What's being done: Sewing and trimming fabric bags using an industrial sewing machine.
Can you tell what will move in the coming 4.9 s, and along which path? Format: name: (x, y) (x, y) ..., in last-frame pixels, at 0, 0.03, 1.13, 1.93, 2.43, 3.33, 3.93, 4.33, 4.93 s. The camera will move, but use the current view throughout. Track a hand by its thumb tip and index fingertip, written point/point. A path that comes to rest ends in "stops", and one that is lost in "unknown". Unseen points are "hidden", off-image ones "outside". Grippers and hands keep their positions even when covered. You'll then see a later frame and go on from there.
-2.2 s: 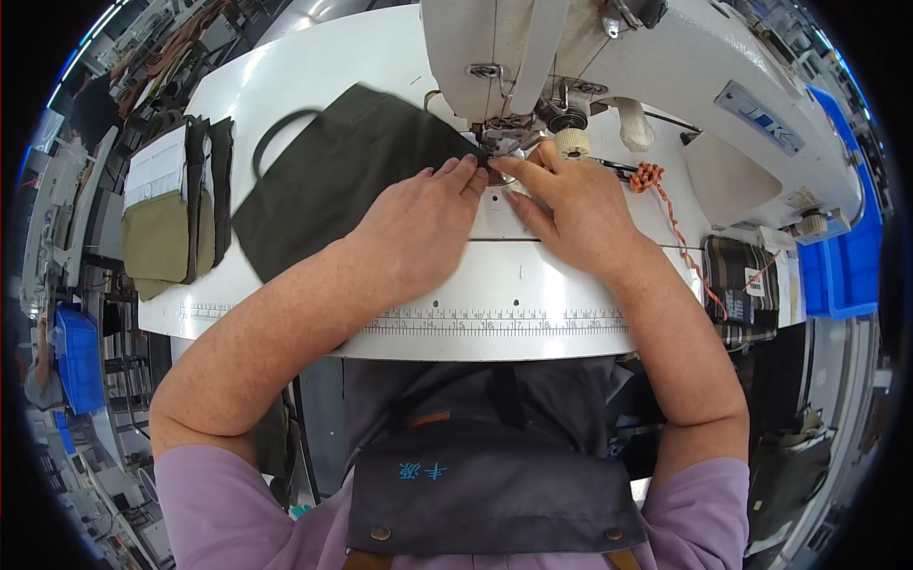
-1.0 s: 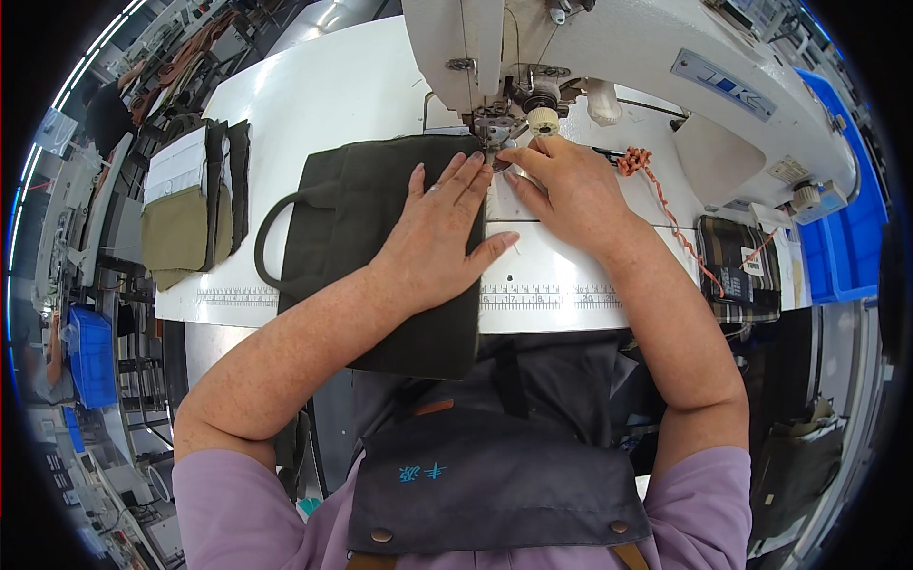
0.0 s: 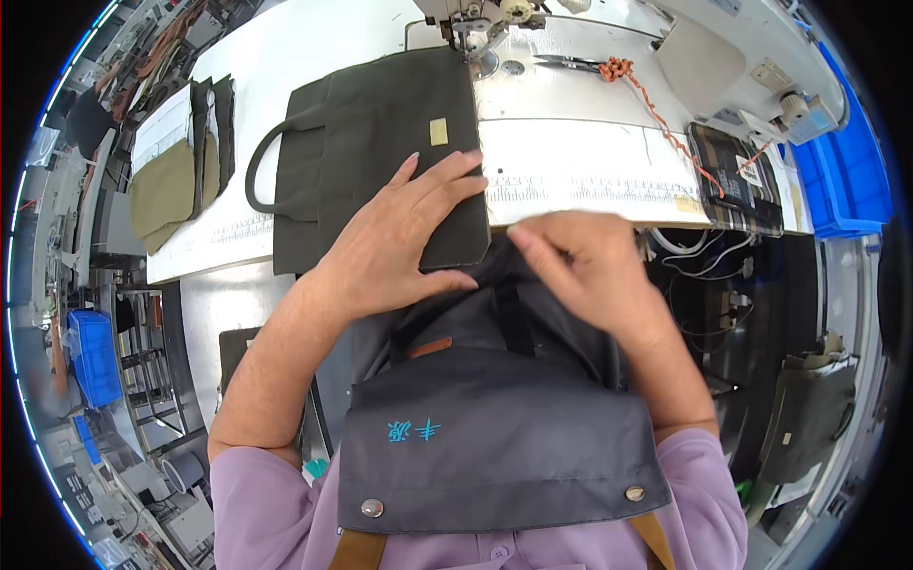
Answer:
dark green bag panel with handle and olive lining: (378, 160) (381, 157) (383, 158) (381, 151) (384, 146) (379, 65) (365, 48) (342, 93) (340, 94)
left hand: (474, 252)/(479, 164) (469, 261)/(476, 178) (448, 256)/(472, 228) (386, 234)/(412, 197) (428, 258)/(481, 230) (415, 126)/(471, 108) (397, 91)/(465, 68) (416, 115)/(457, 71) (440, 118)/(461, 69)
right hand: (518, 215)/(521, 202) (514, 238)/(515, 222) (501, 261)/(509, 249) (496, 243)/(492, 235) (508, 247)/(509, 240) (498, 122)/(493, 110) (497, 98)/(492, 78) stops

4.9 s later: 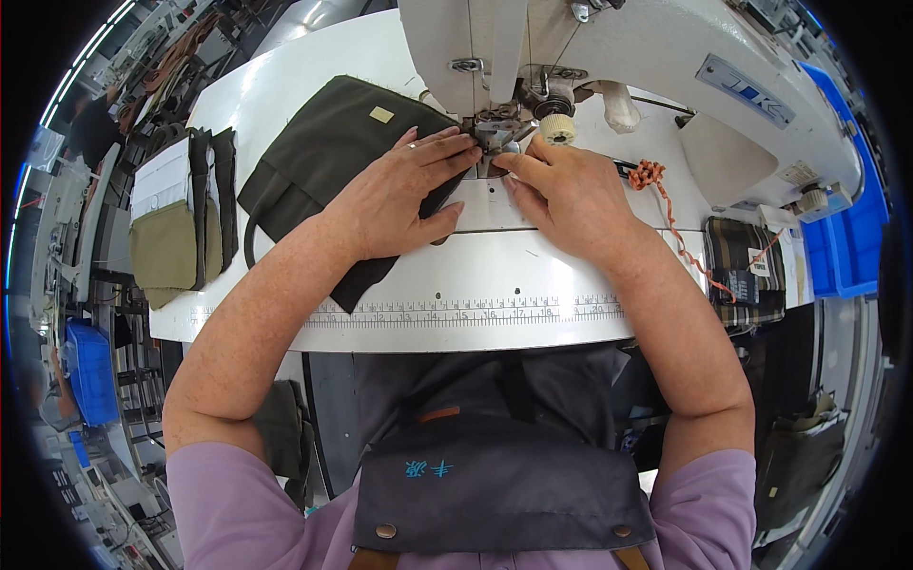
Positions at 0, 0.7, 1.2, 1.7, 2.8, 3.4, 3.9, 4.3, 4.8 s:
dark green bag panel with handle and olive lining: (345, 174) (375, 263) (380, 259) (390, 248) (392, 226) (386, 233) (374, 180) (372, 152) (375, 148)
left hand: (451, 206)/(474, 150) (473, 217)/(480, 168) (479, 213)/(483, 164) (474, 239)/(481, 181) (449, 258)/(455, 249) (468, 276)/(483, 217) (467, 202)/(470, 159) (459, 164)/(460, 129) (452, 189)/(456, 140)
right hand: (511, 182)/(505, 164) (507, 185)/(498, 164) (510, 185)/(504, 162) (520, 183)/(514, 169) (510, 233)/(496, 218) (521, 229)/(505, 216) (513, 205)/(503, 171) (518, 196)/(514, 178) (520, 196)/(518, 183)

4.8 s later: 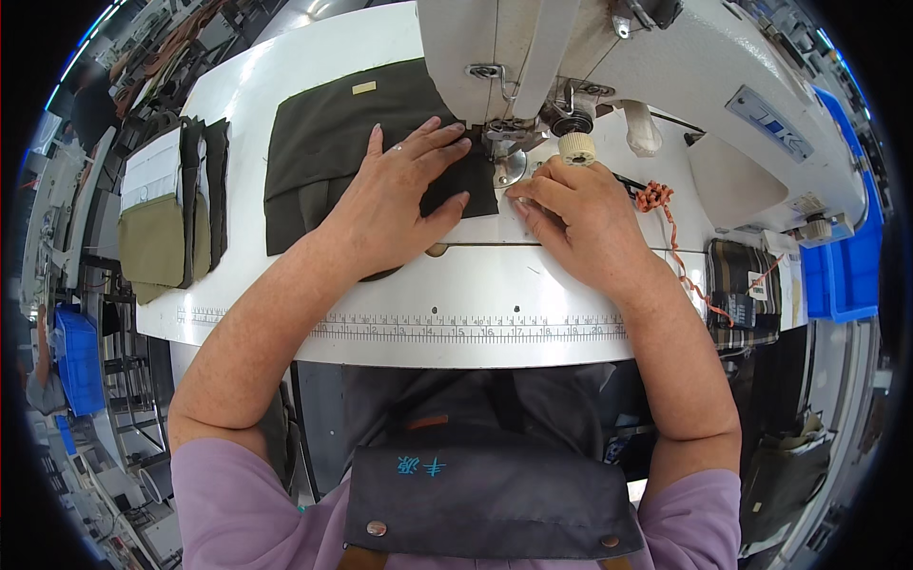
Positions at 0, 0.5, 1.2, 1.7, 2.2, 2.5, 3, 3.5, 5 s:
dark green bag panel with handle and olive lining: (374, 150) (362, 128) (341, 285) (167, 438) (184, 479) (169, 474) (171, 465) (248, 413) (212, 490)
left hand: (451, 197)/(459, 144) (431, 172)/(454, 128) (313, 385)/(308, 350) (101, 467)/(122, 459) (141, 498)/(162, 500) (150, 510)/(166, 511) (168, 474)/(179, 474) (230, 452)/(225, 446) (308, 253)/(297, 229)
right hand: (523, 208)/(521, 194) (522, 208)/(519, 196) (523, 186)/(513, 174) (545, 182)/(536, 174) (554, 156)/(546, 149) (564, 141)/(556, 133) (578, 141)/(568, 132) (571, 151)/(562, 139) (535, 220)/(531, 214)

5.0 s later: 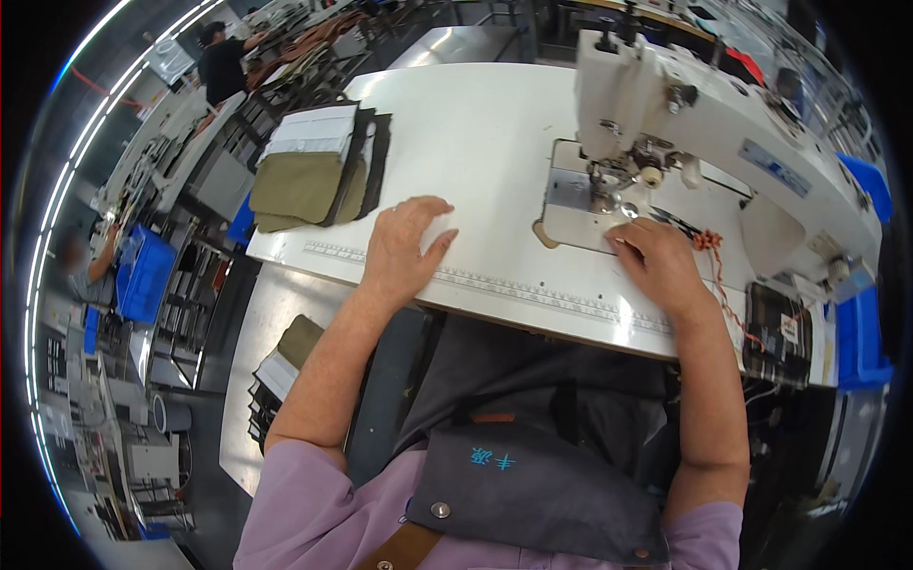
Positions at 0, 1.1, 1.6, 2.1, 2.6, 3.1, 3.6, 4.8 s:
dark green bag panel with handle and olive lining: (302, 168) (233, 145) (455, 253) (477, 263) (489, 263) (494, 262) (494, 262) (500, 238)
left hand: (442, 231)/(439, 209) (200, 117)/(205, 126) (365, 171)/(380, 174) (541, 248)/(540, 226) (566, 252)/(552, 243) (560, 250)/(551, 247) (561, 246)/(552, 242) (570, 227)/(575, 204)
right hand: (616, 244)/(614, 240) (617, 241)/(611, 233) (611, 236)/(606, 231) (610, 239)/(602, 230) (592, 257)/(585, 245) (594, 257)/(584, 244) (600, 263)/(593, 252) (599, 233)/(596, 215)

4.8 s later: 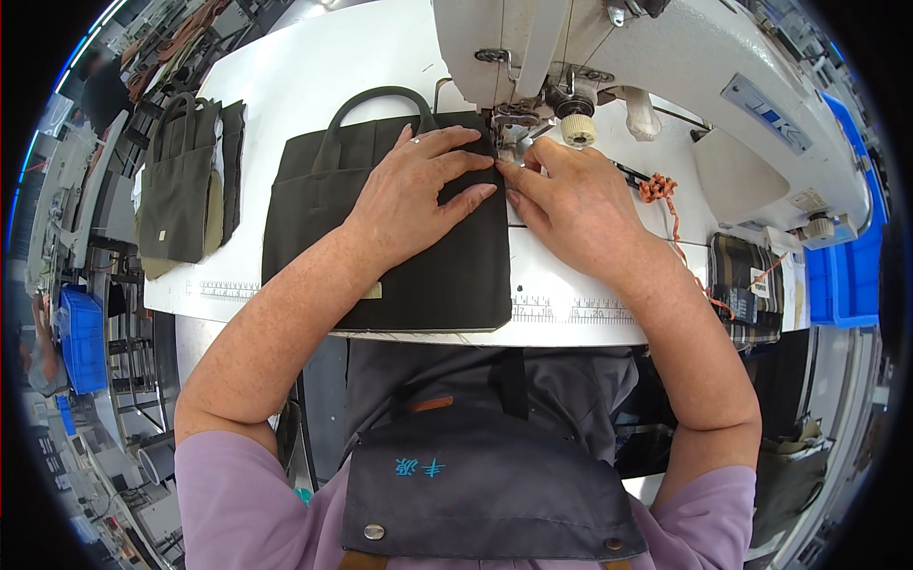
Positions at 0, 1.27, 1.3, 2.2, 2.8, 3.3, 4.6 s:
dark green bag panel with handle and olive lining: (388, 228) (392, 206) (392, 206) (391, 199) (386, 200) (388, 187) (379, 181)
black thread snips with orange cord: (631, 175) (631, 175) (631, 175) (631, 175) (631, 175) (590, 166) (517, 175)
left hand: (480, 191)/(483, 159) (487, 173)/(486, 150) (486, 173)/(486, 149) (484, 166)/(487, 140) (480, 171)/(486, 143) (477, 167)/(474, 133) (475, 169)/(464, 175)
right hand: (519, 193)/(512, 171) (527, 181)/(514, 159) (526, 180)/(514, 158) (583, 105)/(564, 122) (579, 105)/(555, 123) (562, 158)/(573, 146) (523, 185)/(520, 177)

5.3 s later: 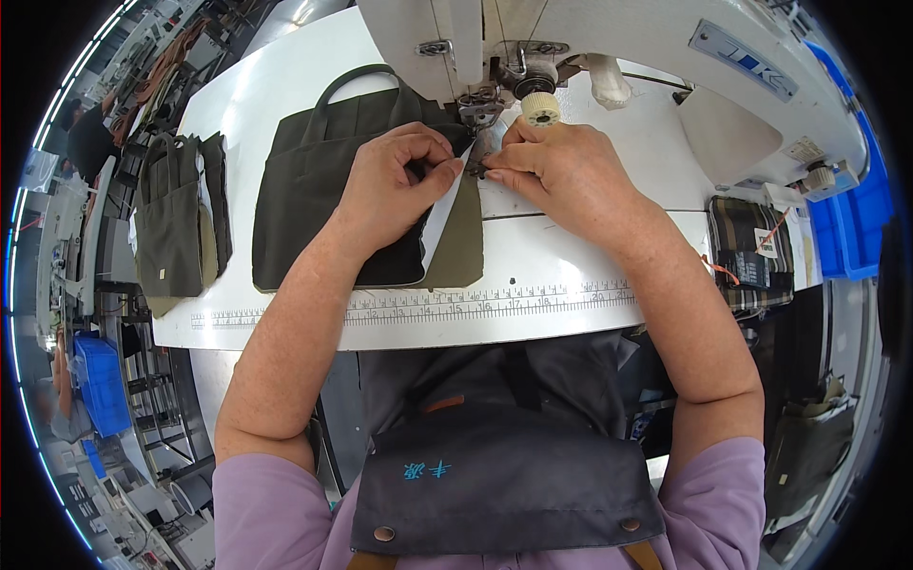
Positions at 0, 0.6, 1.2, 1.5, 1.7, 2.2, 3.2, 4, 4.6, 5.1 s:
dark green bag panel with handle and olive lining: (359, 192) (362, 194) (369, 196) (366, 196) (365, 194) (358, 167) (354, 165) (362, 166) stops
black thread snips with orange cord: (489, 167) (490, 166) (497, 169) (514, 204) (509, 208) (501, 188) (543, 141) (582, 127) stops
left hand: (452, 171)/(442, 173) (458, 183)/(469, 164) (462, 220)/(472, 175) (471, 228)/(471, 179) (466, 231)/(469, 184) (459, 188)/(463, 145) (466, 228)/(454, 199) (446, 213)/(458, 203) (441, 229)/(456, 219) (453, 222)/(457, 214)
right hand: (495, 175)/(499, 169) (522, 174)/(515, 169) (514, 178)/(515, 164) (514, 196)/(498, 167) (515, 208)/(491, 180) (510, 192)/(492, 154) (530, 153)/(545, 129) (506, 224)/(500, 203) (511, 236)/(496, 219) (502, 228)/(496, 203)

